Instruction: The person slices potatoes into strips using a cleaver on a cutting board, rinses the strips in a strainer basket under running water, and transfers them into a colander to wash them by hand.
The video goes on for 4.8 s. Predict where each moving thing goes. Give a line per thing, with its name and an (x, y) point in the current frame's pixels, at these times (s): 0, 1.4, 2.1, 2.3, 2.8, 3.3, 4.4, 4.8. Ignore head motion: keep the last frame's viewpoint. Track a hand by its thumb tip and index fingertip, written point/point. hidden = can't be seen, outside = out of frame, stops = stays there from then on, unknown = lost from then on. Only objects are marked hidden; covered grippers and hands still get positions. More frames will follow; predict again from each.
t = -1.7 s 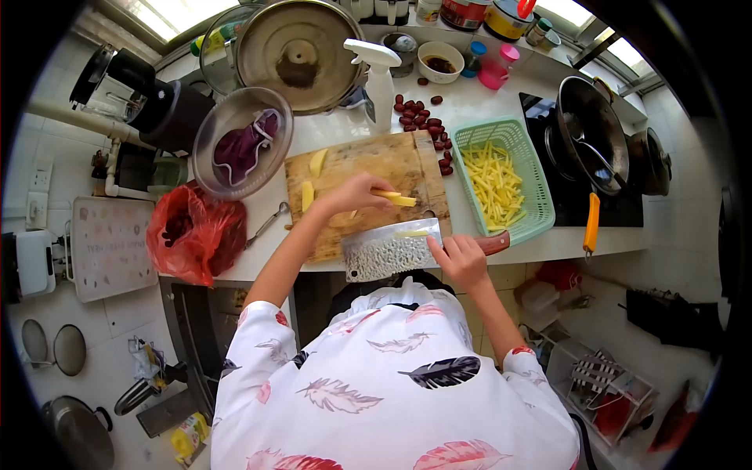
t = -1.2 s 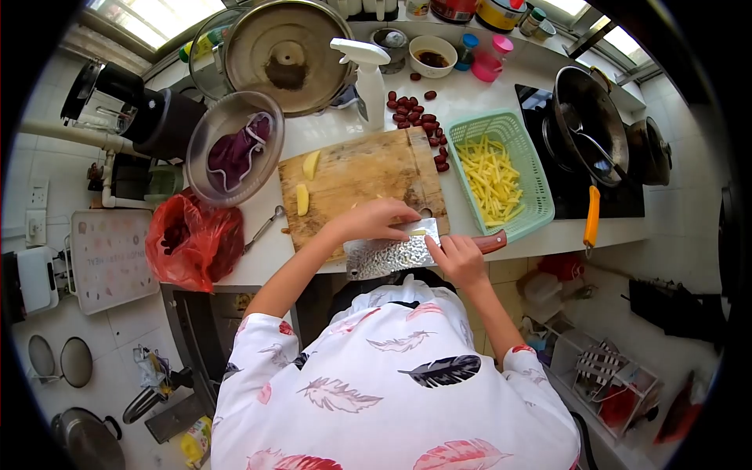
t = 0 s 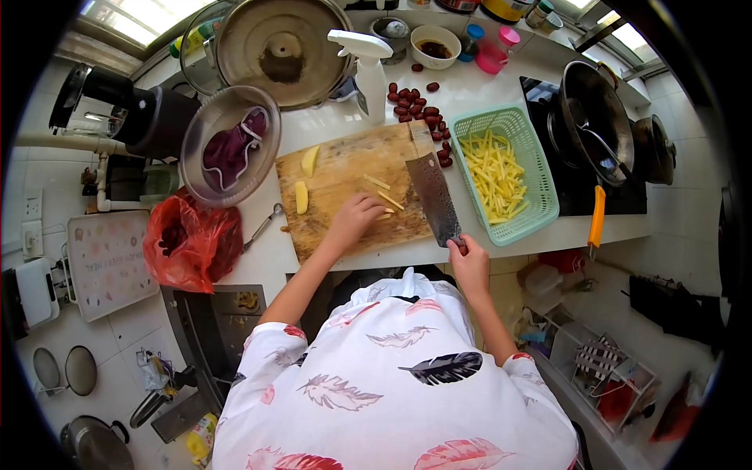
steel cleaver with wooden handle: (436, 204) (398, 233) (397, 230) (396, 231) (409, 234) (396, 230) (437, 203) (439, 186)
narrow potato slice: (385, 211) (373, 224) (374, 224) (374, 224) (372, 220) (368, 216) (404, 222) (419, 224)
left hand: (378, 216)/(381, 211) (352, 232)/(354, 224) (351, 227)/(354, 221) (350, 226)/(352, 220) (363, 229)/(357, 218) (362, 221)/(357, 216) (409, 246)/(415, 236) (415, 230)/(417, 224)
right hand: (451, 243)/(455, 239) (435, 244)/(438, 243) (433, 241)/(437, 241) (434, 245)/(435, 244) (439, 256)/(446, 258) (423, 251)/(431, 252) (452, 238)/(455, 240) (431, 235)/(450, 225)

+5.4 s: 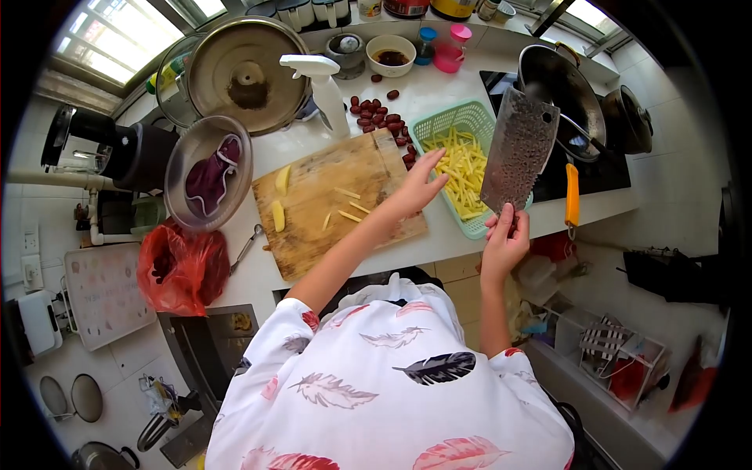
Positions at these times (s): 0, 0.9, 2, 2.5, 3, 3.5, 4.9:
steel cleaver with wooden handle: (517, 156) (391, 220) (394, 215) (398, 208) (395, 193) (385, 195) (385, 195)
thin potato strip: (361, 207) (361, 207) (358, 220) (356, 218) (319, 213) (321, 217) hidden
thin potato strip: (350, 216) (353, 232) (353, 236) (353, 236) (353, 236) (353, 236) hidden
left hand: (446, 175)/(442, 162) (346, 232)/(344, 226) (350, 223)/(349, 220) (342, 220)/(340, 215) (311, 225)/(304, 225) (323, 227)/(313, 225) (412, 166)/(400, 155)
right hand: (508, 206)/(500, 217) (423, 246)/(425, 245) (421, 242)/(424, 242) (424, 235)/(427, 238) (413, 214)/(423, 221) (347, 194)/(347, 188) (454, 176)/(463, 162)

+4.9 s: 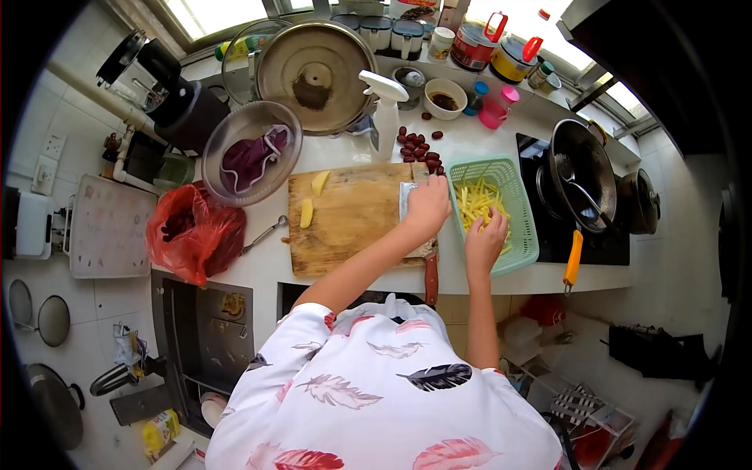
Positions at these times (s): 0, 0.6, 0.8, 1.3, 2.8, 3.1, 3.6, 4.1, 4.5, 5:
steel cleaver with wooden handle: (417, 226) (417, 226) (417, 226) (417, 226) (367, 222) (359, 228) (353, 226) (361, 235) (386, 237) (482, 240)
thick oblong potato piece: (307, 213) (299, 207) (301, 218) (305, 230) (310, 244) stops
small potato piece: hidden hidden hidden (310, 222) (354, 234) (353, 234) (354, 235) (365, 234) (387, 231) (432, 231)
left hand: (445, 201)/(437, 188) (299, 217)/(296, 208) (300, 221)/(301, 212) (306, 227)/(319, 220) (349, 232)/(346, 230) (349, 231)/(346, 230) (348, 234)/(346, 230) (352, 237)/(348, 227) (366, 232)/(367, 223) (435, 224)/(443, 223)
right hand: (478, 219)/(488, 208) (322, 187)/(315, 181) (324, 188)/(314, 179) (315, 230)/(313, 219) (381, 265)/(389, 265) (375, 270)/(382, 270) (370, 267)/(377, 264) (385, 277)/(392, 274) (409, 282)/(415, 280) (469, 282)/(471, 289)

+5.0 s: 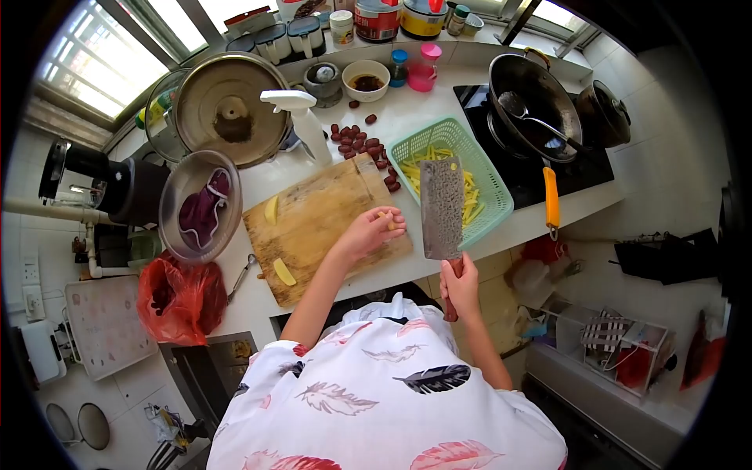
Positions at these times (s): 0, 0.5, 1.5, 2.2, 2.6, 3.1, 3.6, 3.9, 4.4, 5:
steel cleaver with wooden handle: (443, 215) (461, 195) (339, 226) (354, 219) (348, 225) (319, 241) (317, 240) (314, 240) (333, 234) (320, 246)
peeled potato wedge: (271, 209) (271, 209) (293, 202) (314, 225) (327, 238) (324, 240) (321, 241) (320, 242) (321, 244) (322, 248)
left hand: (390, 214)/(399, 209) (366, 200)/(369, 176) (286, 211)/(282, 201) (310, 203)/(303, 188) (326, 246)/(315, 241) (320, 247)/(313, 240) (322, 249)/(312, 240) (320, 250)/(313, 243) stops
right hand: (444, 262)/(449, 268) (461, 242)/(467, 251) (376, 261)/(384, 256) (385, 257)/(396, 253) (377, 263)/(383, 258) (364, 269)/(366, 261) (365, 265)/(366, 254) (365, 262)/(368, 254) (376, 253)/(381, 245) (371, 265)/(373, 258)

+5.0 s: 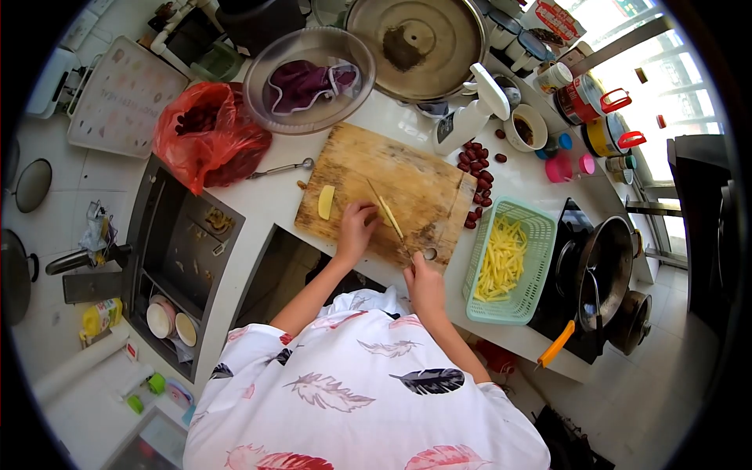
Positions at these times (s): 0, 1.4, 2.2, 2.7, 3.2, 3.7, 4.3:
right hand: (408, 270)/(415, 266) (407, 265)/(414, 262) (409, 271)/(415, 266) (402, 268)/(409, 263) (401, 263)/(408, 258) (397, 266)/(402, 257) (402, 266)/(410, 263)

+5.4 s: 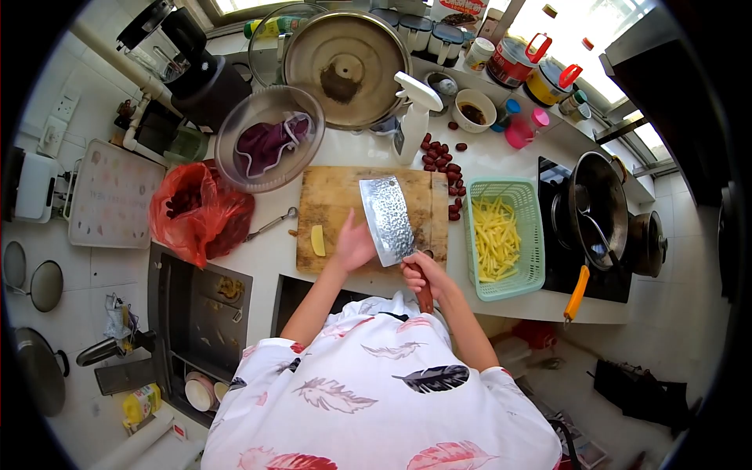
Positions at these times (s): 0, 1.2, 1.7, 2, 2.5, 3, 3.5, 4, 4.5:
steel cleaver with wooden handle: (389, 224) (421, 227) (403, 237) (401, 239) (396, 236) (414, 234) (404, 233) (406, 243) (398, 256)
thin potato slice: hidden (361, 227) (361, 227) (361, 227) (361, 227) (361, 227) (356, 227) (386, 253) (386, 249)
left hand: (356, 210)/(387, 209) (395, 244)/(390, 250) (390, 241)/(386, 234) (391, 241)/(387, 233) (390, 243)/(389, 232) (385, 243)/(382, 231) (362, 231)/(356, 219) (382, 241)/(377, 235) (384, 254)/(380, 249)
right hand: (406, 258)/(407, 267) (432, 268)/(434, 273) (416, 280)/(421, 280) (414, 280)/(419, 280) (409, 280)/(415, 277) (426, 277)/(431, 277) (417, 276)/(422, 276) (420, 286)/(426, 289) (412, 298)/(418, 300)

